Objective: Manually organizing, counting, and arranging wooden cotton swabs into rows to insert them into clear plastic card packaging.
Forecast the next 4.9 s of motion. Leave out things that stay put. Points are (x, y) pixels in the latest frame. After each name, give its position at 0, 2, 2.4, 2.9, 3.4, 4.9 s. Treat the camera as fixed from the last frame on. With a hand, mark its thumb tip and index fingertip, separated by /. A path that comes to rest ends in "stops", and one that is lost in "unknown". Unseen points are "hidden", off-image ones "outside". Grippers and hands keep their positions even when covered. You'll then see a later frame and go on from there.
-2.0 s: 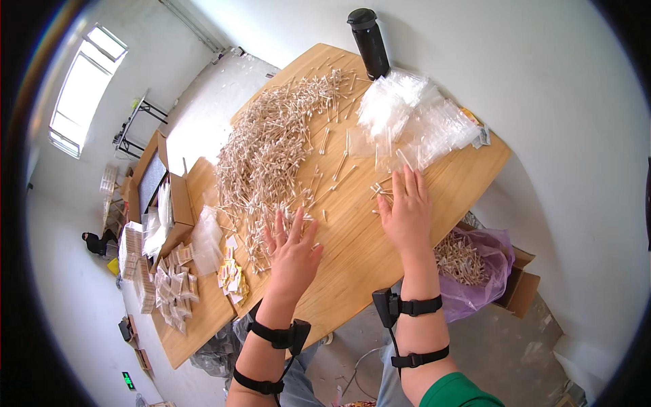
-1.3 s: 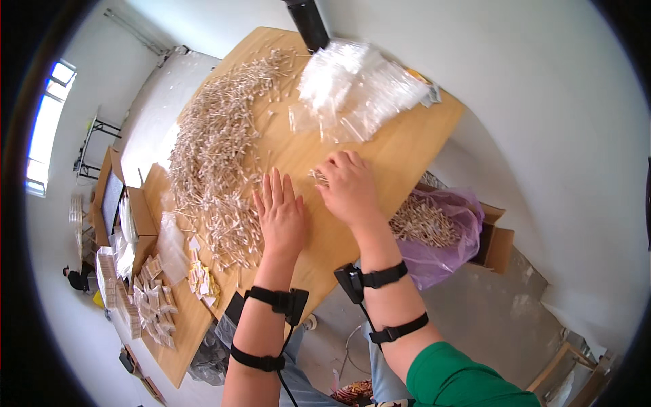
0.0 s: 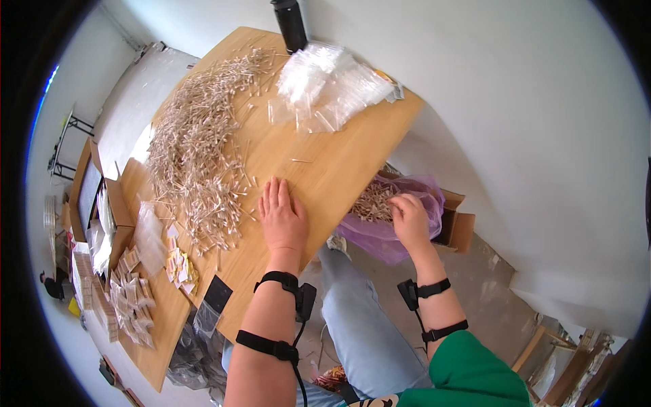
large heap of cotton swabs: (198, 142) (198, 142) (198, 120) (206, 127) (193, 133) (220, 161)
left hand: (295, 197)/(282, 181) (274, 176)/(281, 170) (283, 67)/(284, 58) (256, 107)/(258, 99) (270, 69)/(268, 63) (198, 140)/(198, 116)
right hand: (393, 204)/(392, 199) (318, 147)/(314, 145) (306, 154)/(301, 149) (306, 154)/(301, 149) (309, 152)/(303, 148) (311, 148)/(307, 144)

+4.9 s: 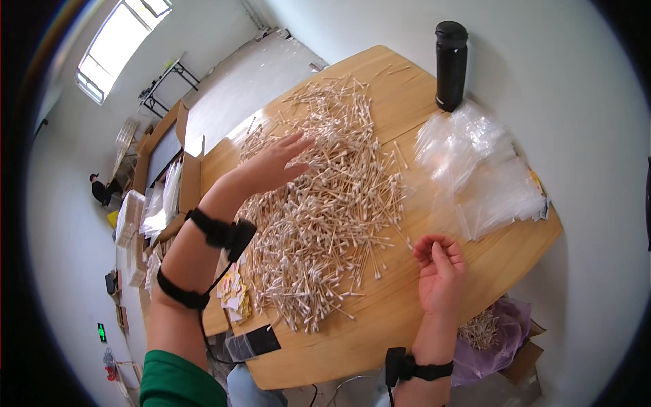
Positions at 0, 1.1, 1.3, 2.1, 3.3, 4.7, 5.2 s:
large heap of cotton swabs: (320, 198) (308, 209) stops
row of cotton swabs: hidden hidden hidden hidden (312, 337) (294, 342) (283, 345)
left hand: (304, 173)/(311, 142) (263, 372)/(258, 342) (302, 338)/(289, 307) (296, 318)/(295, 303) (279, 311)/(269, 303) (303, 335)/(299, 330) (287, 314)/(280, 311)
right hand: (435, 244)/(432, 237) (394, 246)/(390, 243) (334, 299)/(328, 293) (334, 283)/(333, 268) (323, 311)/(324, 308) (316, 330)/(318, 325) (304, 306)/(308, 301)

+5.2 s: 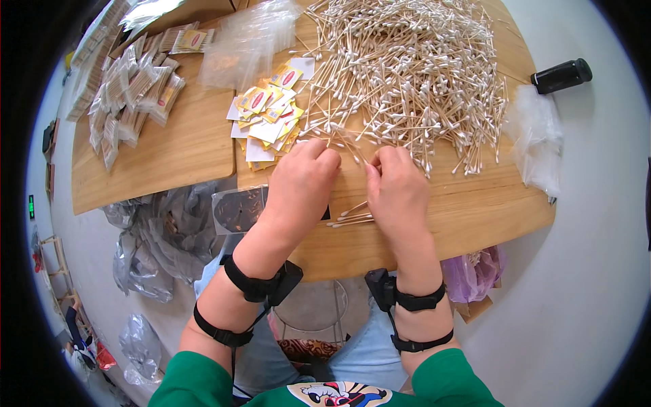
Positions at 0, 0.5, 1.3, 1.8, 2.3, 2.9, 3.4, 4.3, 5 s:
left hand: (335, 172)/(332, 166) (330, 168)/(333, 156) (342, 187)/(339, 181) (337, 158)/(327, 147) (324, 159)/(319, 156) (334, 162)/(334, 153) (333, 165)/(328, 159) (331, 169)/(328, 162) (326, 154)/(321, 150)
right hand: (366, 169)/(378, 164) (388, 182)/(395, 175) (459, 175)/(462, 176) (393, 176)/(399, 164) (386, 192)/(391, 187) (390, 184)/(396, 181) (376, 192)/(379, 185) (385, 199)/(393, 196) (381, 188)/(384, 186)

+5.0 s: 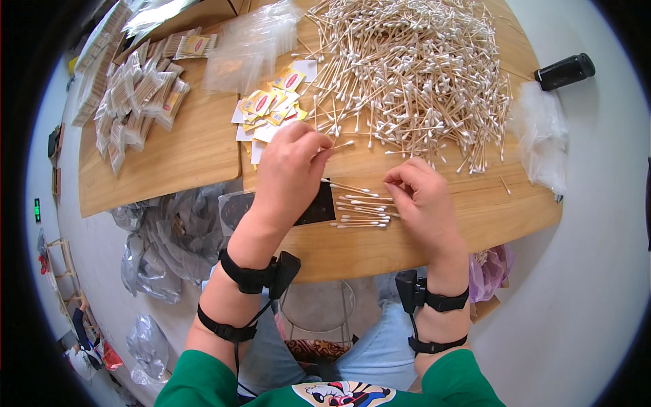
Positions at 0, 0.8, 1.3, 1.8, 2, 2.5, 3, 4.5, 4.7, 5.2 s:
left hand: (331, 155)/(326, 151) (307, 141)/(302, 134) (341, 160)/(334, 156) (336, 158)/(330, 154) (335, 156)/(328, 154) (358, 186)/(357, 179) (332, 173)/(353, 154) (357, 196)/(355, 190) (359, 194)/(356, 189) (352, 180)/(353, 178)
right hand: (387, 188)/(389, 186) (383, 187)/(381, 180) (379, 182)/(380, 176) (365, 178)/(372, 170) (358, 177)/(367, 172) (490, 175)/(490, 177) (392, 193)/(372, 169) (461, 171)/(464, 166) (457, 171)/(459, 167) (410, 176)/(405, 168)

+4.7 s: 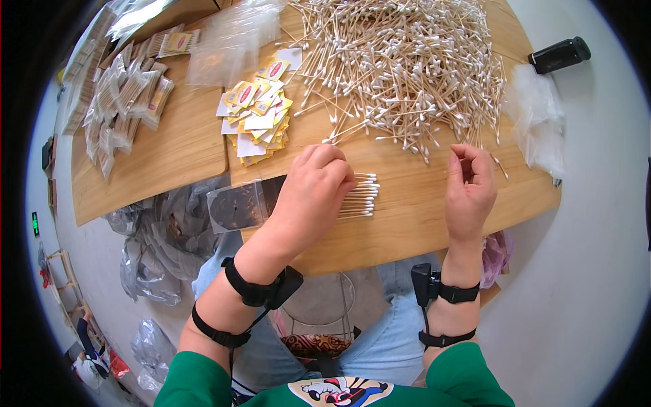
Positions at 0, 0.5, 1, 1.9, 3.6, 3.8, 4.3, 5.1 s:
left hand: (349, 183)/(346, 178) (342, 168)/(343, 167) (295, 160)/(325, 136) (289, 165)/(317, 134) (315, 163)/(340, 139) stops
right hand: (451, 156)/(453, 151) (402, 161)/(396, 154) (390, 168)/(368, 148) (401, 168)/(372, 144) (384, 185)/(375, 195) (382, 183)/(376, 194) (382, 180)/(375, 186) (368, 178)/(365, 171)

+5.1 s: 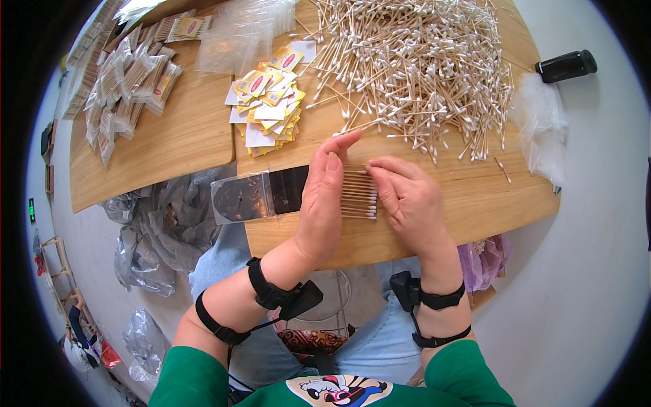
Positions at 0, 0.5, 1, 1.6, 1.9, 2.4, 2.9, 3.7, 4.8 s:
row of cotton swabs: (355, 192) (348, 194) (340, 190) (300, 189) (299, 190) hidden hidden (273, 194) (267, 197)
left hand: (329, 155)/(354, 134) (308, 156)/(337, 130) (309, 165)/(307, 151) (268, 200)/(269, 178) (285, 233)/(289, 183) (272, 202)/(262, 179) (269, 195)/(261, 182) (253, 198)/(245, 171) (271, 129)/(272, 102)
right hand: (378, 175)/(374, 168) (353, 222)/(376, 167) (341, 212)/(358, 160) (305, 212)/(312, 158) unknown

